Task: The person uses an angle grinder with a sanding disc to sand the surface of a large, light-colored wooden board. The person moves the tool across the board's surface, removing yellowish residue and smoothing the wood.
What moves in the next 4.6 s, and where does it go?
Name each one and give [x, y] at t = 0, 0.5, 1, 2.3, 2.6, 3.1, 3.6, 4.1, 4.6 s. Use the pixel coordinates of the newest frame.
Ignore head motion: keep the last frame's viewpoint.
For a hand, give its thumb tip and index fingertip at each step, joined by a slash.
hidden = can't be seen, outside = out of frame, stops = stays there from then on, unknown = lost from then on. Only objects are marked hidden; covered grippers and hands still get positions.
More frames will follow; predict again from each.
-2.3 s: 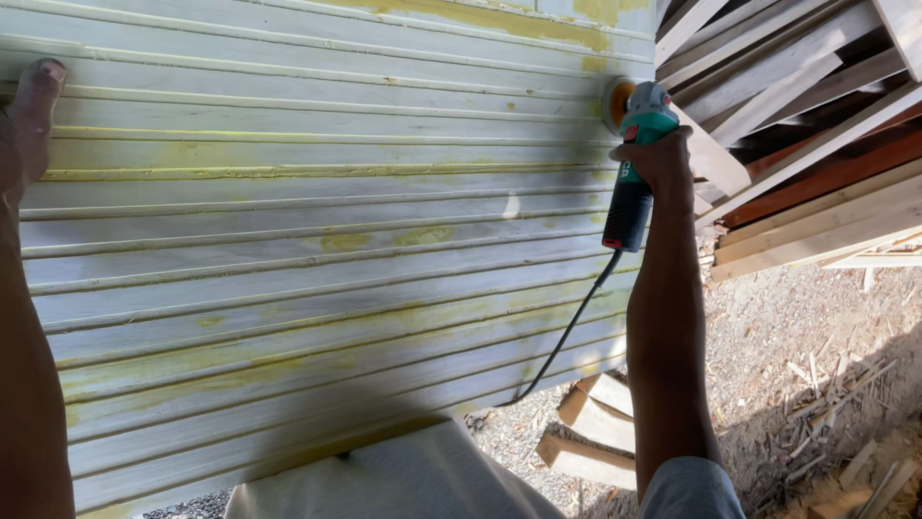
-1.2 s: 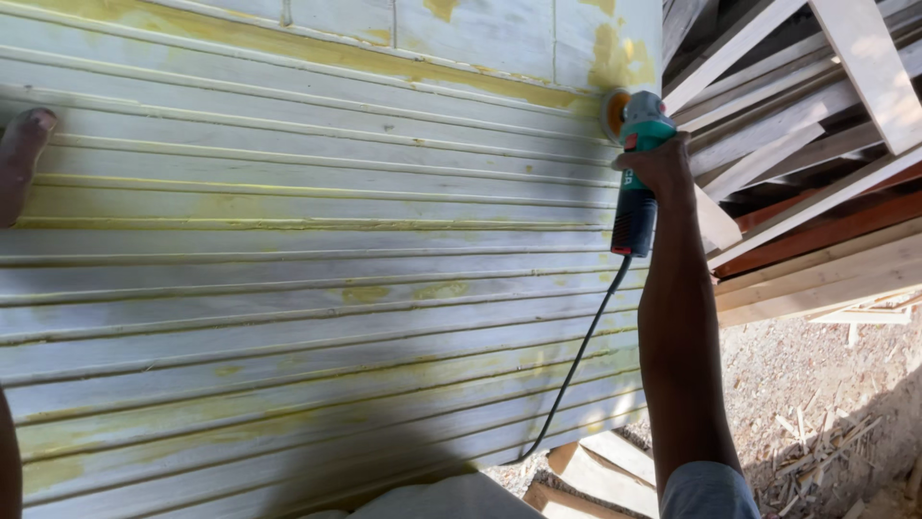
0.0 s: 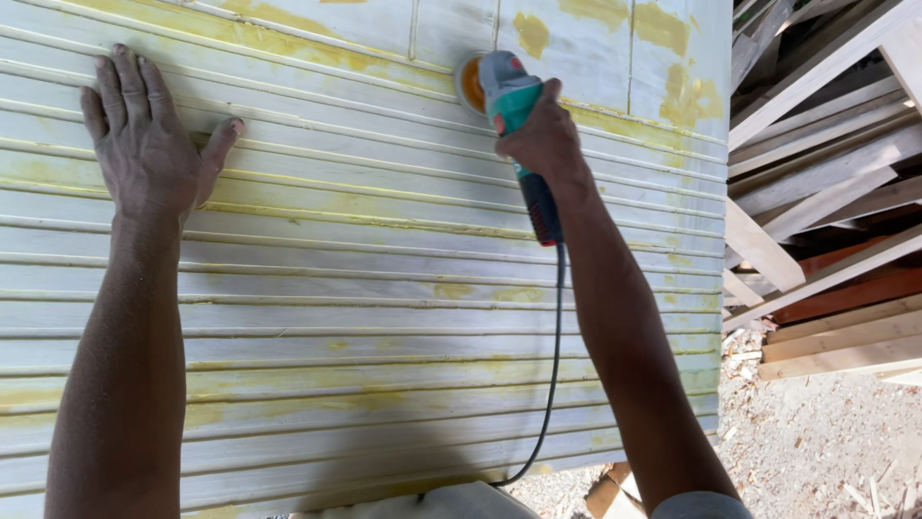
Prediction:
teal and black corded angle grinder: [521, 138] [681, 186] [642, 180] [596, 170] [588, 167] [185, 52] outside [268, 60] [423, 130]
left hand: [237, 124]/[136, 61] [217, 125]/[190, 120] [231, 122]/[125, 64] [248, 124]/[178, 71] [320, 183]/[284, 123] outside outside outside outside
right hand: [502, 140]/[544, 94] [658, 177]/[719, 150] [615, 175]/[666, 146] [575, 173]/[621, 130] [561, 167]/[626, 121] [154, 68]/outside outside [231, 66]/outside [391, 122]/[464, 75]

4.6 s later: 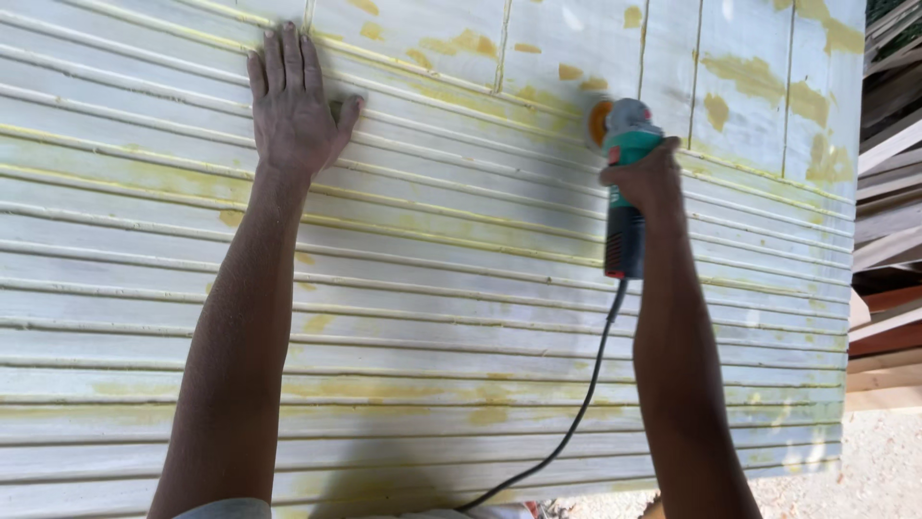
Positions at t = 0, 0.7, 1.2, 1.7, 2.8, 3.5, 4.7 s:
teal and black corded angle grinder: [628, 182] [625, 171] [537, 146] [746, 205] [840, 187] [884, 474] outside
left hand: [356, 93]/[296, 33] [362, 87]/[305, 27] [358, 91]/[299, 27] [416, 102]/[337, 52] [615, 147]/[583, 96] [610, 142]/[567, 94] [766, 361]/[747, 336]
right hand: [605, 174]/[671, 140] [602, 166]/[669, 131] [511, 136]/[563, 97] [725, 203]/[796, 179] [817, 175]/[886, 160] [898, 461]/[889, 443] outside

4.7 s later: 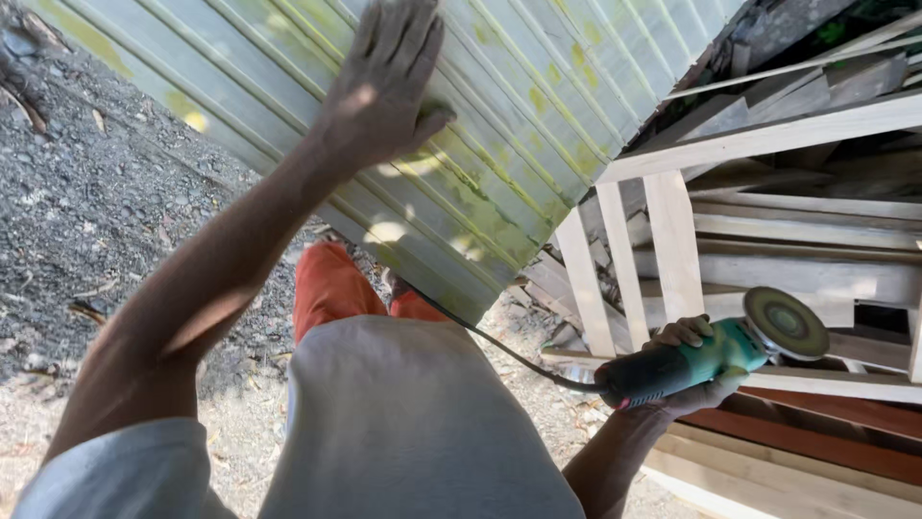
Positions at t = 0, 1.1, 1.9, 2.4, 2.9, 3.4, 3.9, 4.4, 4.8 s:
teal and black corded angle grinder: [706, 356] [740, 259] hidden hidden hidden [715, 242] [609, 244] [600, 246] [634, 233]
left hand: [447, 115]/[425, 19] [444, 71]/[375, 15] [447, 78]/[360, 26] [451, 87]/[368, 39] [494, 145]/[427, 103] [536, 252]/[500, 224] [643, 319]/[579, 268] [632, 284]/[567, 241] [661, 273]/[607, 234]
right hand: [741, 374]/[708, 330] [764, 265]/[721, 226] [744, 248]/[712, 204] unknown

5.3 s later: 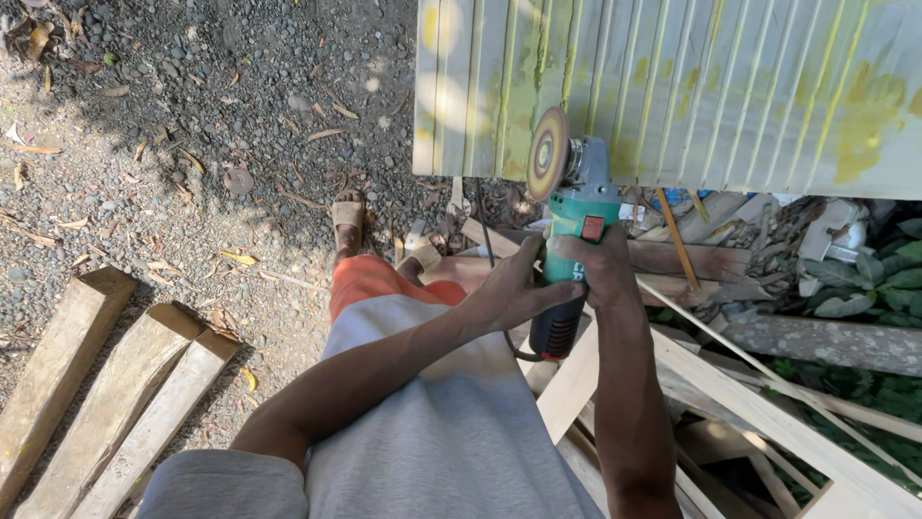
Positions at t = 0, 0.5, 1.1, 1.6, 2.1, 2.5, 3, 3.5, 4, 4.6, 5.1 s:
teal and black corded angle grinder: [576, 242] [575, 242] [573, 240] [574, 232] [575, 212] [581, 203] [579, 187] [581, 175] [583, 158] [581, 149] [579, 178]
left hand: [577, 292]/[553, 241] [577, 292]/[548, 251] [574, 288]/[548, 253] [577, 274]/[552, 239] [578, 255]/[555, 225] [581, 243]/[558, 211] [581, 229]/[558, 193] [583, 214]/[566, 180] [589, 198]/[571, 169] [584, 190]/[561, 159] [581, 217]/[562, 179]
right hand: [559, 244]/[559, 219] [559, 243]/[559, 218] [560, 240]/[559, 215] [561, 227]/[559, 205] [563, 209]/[563, 184] [567, 196]/[566, 175] [566, 181]/[562, 166] [567, 167]/[563, 152] [570, 149]/[569, 133] [565, 143]/[565, 126] [566, 169]/[564, 152]

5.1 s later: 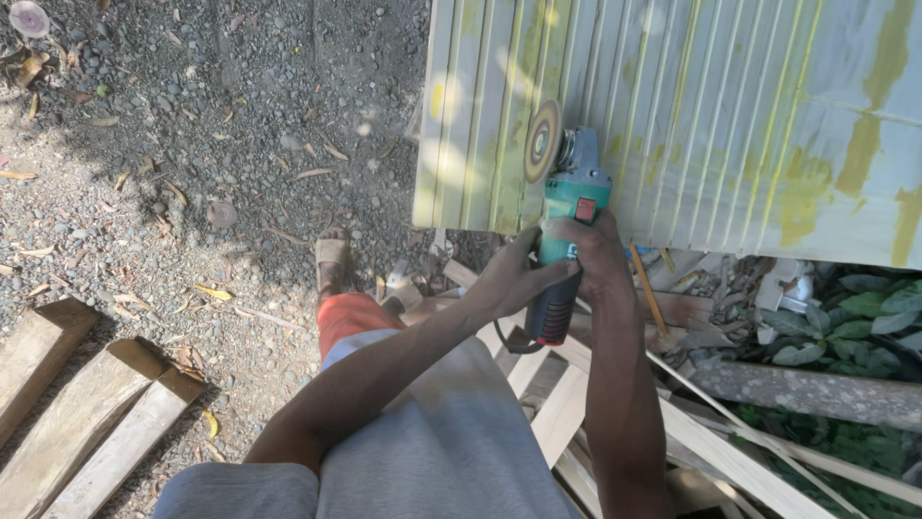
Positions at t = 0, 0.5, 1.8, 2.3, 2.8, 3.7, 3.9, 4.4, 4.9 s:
teal and black corded angle grinder: [568, 231] [568, 248] [565, 267] [564, 275] [561, 284] [561, 293] [561, 295] [561, 297] [558, 304]
left hand: [570, 266]/[551, 229] [570, 287]/[551, 247] [568, 307]/[545, 270] [569, 315]/[544, 281] [565, 326]/[538, 292] [566, 333]/[544, 290] [565, 336]/[543, 285] [566, 337]/[544, 287] [563, 345]/[542, 294]
right hand: [556, 222]/[554, 207] [555, 244]/[552, 224] [551, 263]/[552, 238] [549, 273]/[551, 249] [546, 283]/[549, 258] [547, 292]/[546, 270] [546, 295]/[546, 272] [547, 296]/[547, 275] [544, 303]/[544, 283]

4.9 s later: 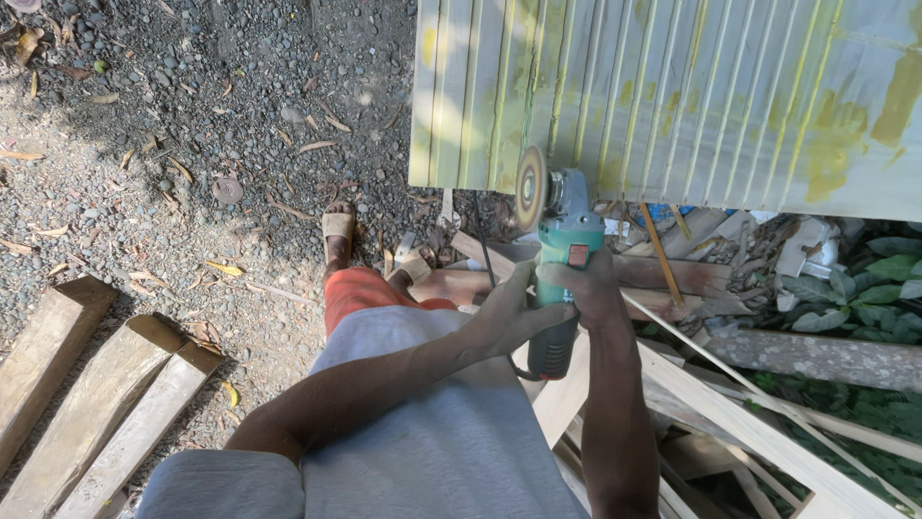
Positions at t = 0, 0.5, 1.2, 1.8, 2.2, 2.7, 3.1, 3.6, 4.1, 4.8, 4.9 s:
teal and black corded angle grinder: [562, 271] [565, 250] [640, 299] [640, 284] [606, 266] [625, 267] [653, 228] [633, 208] [609, 203] [590, 206] [590, 204]
left hand: [567, 313]/[546, 262] [558, 300]/[544, 248] [494, 222]/[496, 142] [491, 261]/[492, 213] [510, 263]/[511, 206] [520, 210]/[538, 159] [526, 201]/[525, 140] [518, 212]/[527, 177] [588, 244]/[564, 203] [592, 245]/[555, 201] [592, 242]/[556, 199]
right hand: [547, 270]/[548, 250] [551, 250]/[550, 223] [641, 294]/[635, 261] [646, 287]/[634, 254] [605, 264]/[595, 233] [627, 260]/[621, 227] [647, 226]/[636, 193] [631, 201]/[616, 175] [601, 190]/[594, 162] [578, 197]/[568, 181] [577, 196]/[568, 179]

